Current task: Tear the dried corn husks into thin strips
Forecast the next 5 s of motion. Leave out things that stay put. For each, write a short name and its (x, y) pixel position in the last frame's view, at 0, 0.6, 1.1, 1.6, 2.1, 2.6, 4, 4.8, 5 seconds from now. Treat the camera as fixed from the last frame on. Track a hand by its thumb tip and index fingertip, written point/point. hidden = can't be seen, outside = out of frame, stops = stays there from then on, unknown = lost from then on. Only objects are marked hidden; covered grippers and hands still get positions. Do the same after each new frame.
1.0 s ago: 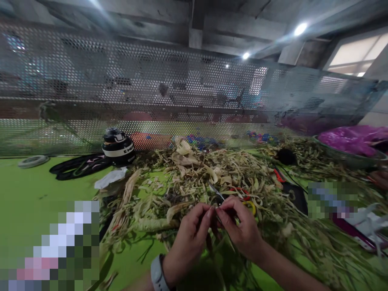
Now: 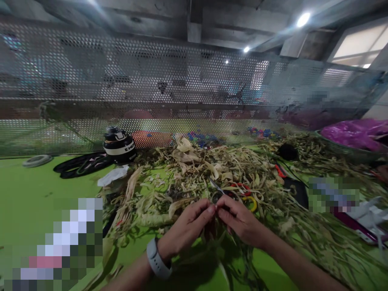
dried corn husk piece: (216, 218) (213, 215) (216, 216) (216, 214) (217, 218) (216, 223) (228, 253) (213, 204) (210, 204)
left hand: (216, 207)/(215, 220) (207, 203)/(200, 221) (216, 208)/(213, 208) (213, 205)/(213, 204) (213, 204)/(215, 205) (215, 207)/(216, 210) (220, 247)/(225, 241) (216, 205)/(218, 200) (214, 208)/(214, 198)
right hand: (217, 210)/(218, 217) (220, 208)/(223, 215) (219, 207)/(223, 213) (219, 203)/(221, 211) (221, 210)/(216, 208) (218, 205)/(219, 213) (232, 197)/(232, 202) (224, 202)/(222, 208) (219, 203)/(219, 209)

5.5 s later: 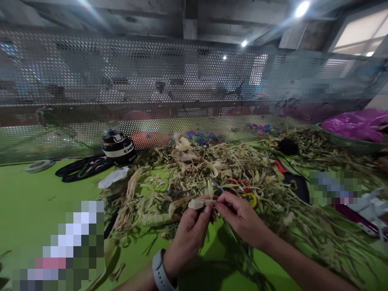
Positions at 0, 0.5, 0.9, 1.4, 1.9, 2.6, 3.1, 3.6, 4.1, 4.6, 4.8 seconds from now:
dried corn husk piece: (206, 204) (210, 207) (212, 209) (212, 207) (210, 203) (207, 205) (211, 206) stops
left hand: (214, 206)/(213, 201) (220, 212)/(221, 213) (214, 209)/(213, 194) (210, 203)/(210, 189) (213, 207)/(204, 190) (207, 200)/(206, 198) (214, 205)/(214, 207) (212, 201)/(210, 209) (211, 201)/(207, 215) (210, 205)/(208, 218) (209, 204)/(209, 215)
right hand: (216, 206)/(218, 214) (222, 201)/(220, 201) (218, 212)/(213, 210) (219, 210)/(214, 207) (220, 212)/(210, 211) (214, 218)/(203, 207) (217, 205)/(217, 213) (215, 209)/(218, 217) (214, 209)/(217, 216) (214, 205)/(218, 213) (218, 200)/(216, 206)

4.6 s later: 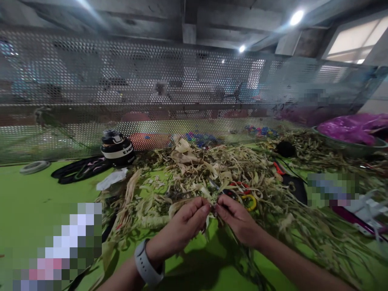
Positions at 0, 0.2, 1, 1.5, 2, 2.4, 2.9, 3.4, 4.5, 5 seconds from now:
dried corn husk piece: (212, 206) (213, 205) (209, 211) (210, 211) (211, 210) (208, 210) (206, 198) (207, 200) (215, 212) (214, 212)
left hand: (212, 207)/(209, 219) (211, 206)/(210, 217) (210, 210)/(211, 216) (212, 210)/(209, 220) (212, 211)/(208, 220) (211, 207)/(207, 213) (192, 190)/(190, 194) (186, 187)/(185, 188) (205, 204)/(206, 203) (208, 206)/(209, 208)
right hand: (216, 207)/(219, 215) (219, 201)/(217, 208) (210, 209)/(210, 208) (214, 211)/(213, 208) (212, 211)/(211, 208) (212, 209)/(212, 202) (240, 174)/(235, 175) (239, 194)/(241, 193) (224, 212)/(221, 210) (222, 214)/(221, 215)

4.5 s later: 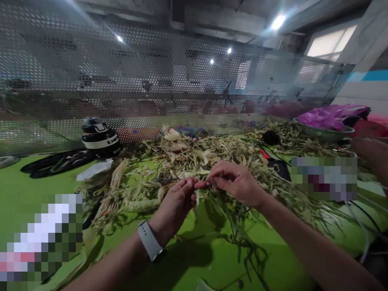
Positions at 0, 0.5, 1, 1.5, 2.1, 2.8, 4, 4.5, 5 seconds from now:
dried corn husk piece: (204, 186) (203, 186) (201, 187) (200, 183) (217, 198) (189, 194) (192, 195) (238, 211) (191, 193)
left hand: (195, 182)/(195, 181) (197, 183)/(199, 185) (201, 181)/(198, 188) (197, 181)/(196, 188) (197, 213)/(211, 218) (179, 175)/(181, 182) (185, 181)/(190, 183) (224, 235)/(225, 239) (187, 173)/(187, 183)
right hand: (211, 181)/(209, 180) (211, 185)/(210, 187) (214, 177)/(213, 177) (215, 176)/(218, 180) (228, 174)/(228, 175) (203, 194)/(199, 196) (197, 197)/(199, 205) (219, 175)/(220, 182) (207, 184)/(204, 191)

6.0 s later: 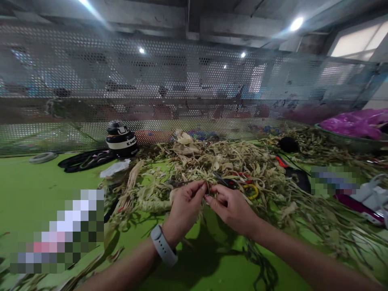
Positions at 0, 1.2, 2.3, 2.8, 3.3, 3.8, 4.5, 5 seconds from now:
dried corn husk piece: (204, 199) (220, 204) (220, 223) (222, 224) (224, 224) (226, 227) (224, 223) (223, 226)
left hand: (209, 186)/(213, 186) (217, 203)/(215, 215) (223, 223)/(228, 224) (225, 219)/(224, 227) (225, 216)/(221, 225) (226, 235)/(229, 241) (227, 214)/(223, 224) (228, 215)/(225, 229)
right hand: (207, 199)/(207, 199) (217, 188)/(218, 193) (222, 201)/(224, 204) (225, 213)/(228, 211) (231, 216)/(235, 212) (216, 208)/(221, 207) (237, 214)/(238, 220) (230, 222)/(228, 221)

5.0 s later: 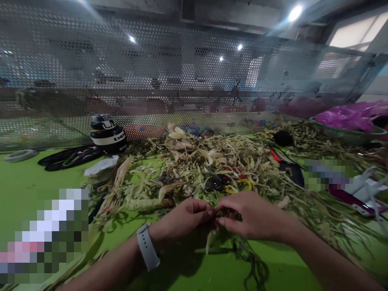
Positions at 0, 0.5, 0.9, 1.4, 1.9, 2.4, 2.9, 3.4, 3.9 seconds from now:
dried corn husk piece: (214, 224) (213, 226) (213, 225) (211, 222) (213, 215) (214, 207) (211, 204) (213, 206) (213, 209)
left hand: (220, 213)/(216, 227) (217, 216)/(217, 216) (216, 224)/(215, 221) (209, 215)/(219, 212) (210, 211)/(221, 207) (212, 205)/(216, 199) (204, 195)/(205, 186) (207, 196)/(208, 193) (209, 198)/(209, 187)
right hand: (222, 220)/(220, 218) (225, 224)/(225, 229) (229, 225)/(224, 222) (225, 214)/(218, 212) (217, 215)/(213, 217) (219, 204)/(216, 205) (221, 201)/(221, 203) (222, 205)/(225, 204) (225, 199)/(227, 201)

